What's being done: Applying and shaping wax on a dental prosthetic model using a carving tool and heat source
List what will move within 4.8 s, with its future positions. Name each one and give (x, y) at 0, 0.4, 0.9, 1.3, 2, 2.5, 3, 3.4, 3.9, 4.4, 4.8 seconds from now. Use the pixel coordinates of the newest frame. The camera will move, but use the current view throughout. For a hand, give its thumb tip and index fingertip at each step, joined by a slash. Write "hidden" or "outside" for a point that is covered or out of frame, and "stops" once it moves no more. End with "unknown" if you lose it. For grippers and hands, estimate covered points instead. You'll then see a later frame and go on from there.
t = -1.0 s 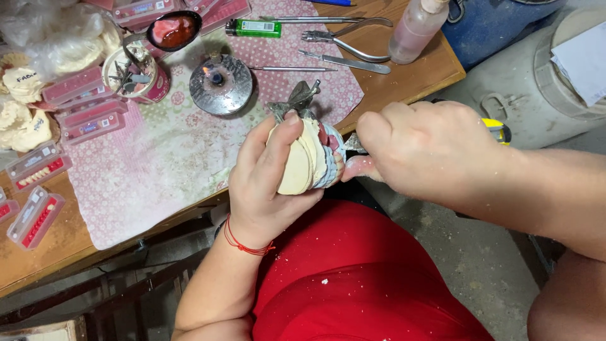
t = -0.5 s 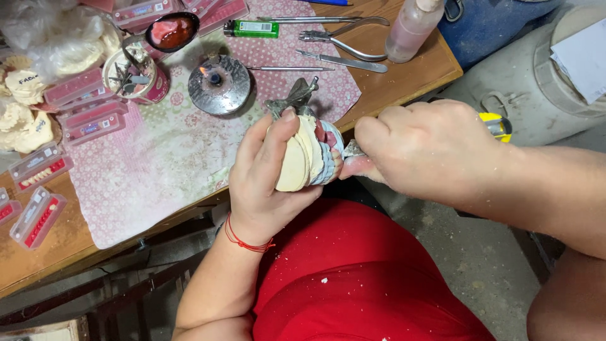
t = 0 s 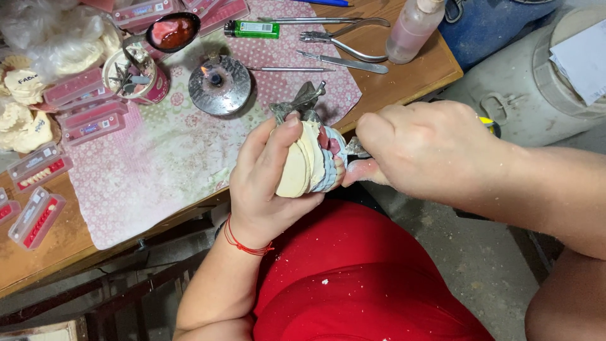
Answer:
dental plaster model on metal articulator: (308, 152) (309, 152) (312, 156) (313, 155) (315, 157) (308, 151) (307, 151) (303, 147) (308, 153) (307, 159) (341, 210)
yellow utility knife: (421, 138) (418, 141) (391, 155) (379, 164) (421, 131) (421, 136) (418, 136) (415, 140) (405, 142) (473, 167) (506, 179)
left hand: (328, 182)/(292, 126) (327, 182)/(295, 127) (324, 182)/(303, 130) (319, 176)/(310, 132) (327, 183)/(305, 132) (319, 184)/(296, 124) (319, 183)/(294, 123) (318, 176)/(289, 117) (326, 186)/(294, 122) (325, 187)/(289, 134) (368, 243)/(333, 209)
right hand: (341, 180)/(392, 140) (343, 183)/(388, 147) (363, 161)/(367, 149) (363, 168)/(355, 159) (356, 175)/(395, 135) (347, 170)/(389, 143) (344, 170)/(388, 139) (341, 164)/(383, 143) (347, 171)/(386, 142) (411, 149)/(402, 138) (474, 182)/(460, 177)

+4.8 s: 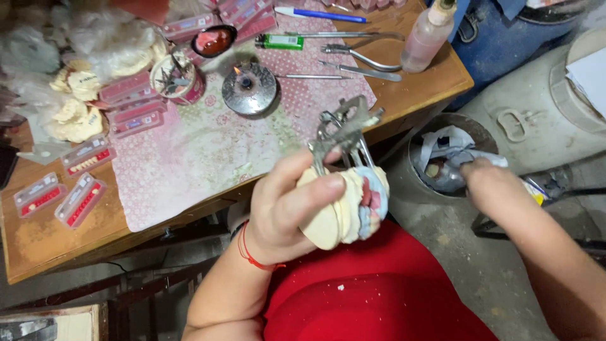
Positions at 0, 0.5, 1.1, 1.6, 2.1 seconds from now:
dental plaster model on metal articulator: (345, 189) (275, 198) (177, 201) (173, 210) (176, 210)
yellow utility knife: (516, 188) (389, 170) (383, 214) (321, 192) hidden
wooden drawer: hidden (361, 149) (346, 178) (339, 190) (332, 154)
left hand: (370, 224)/(337, 183) (299, 226)/(251, 179) (215, 218)/(146, 187) (208, 225)/(142, 197) (212, 228)/(146, 195)
right hand: (484, 191)/(470, 186) (378, 178)/(364, 153) (385, 227)/(367, 214) (343, 231)/(333, 175) (298, 173)/(298, 125)

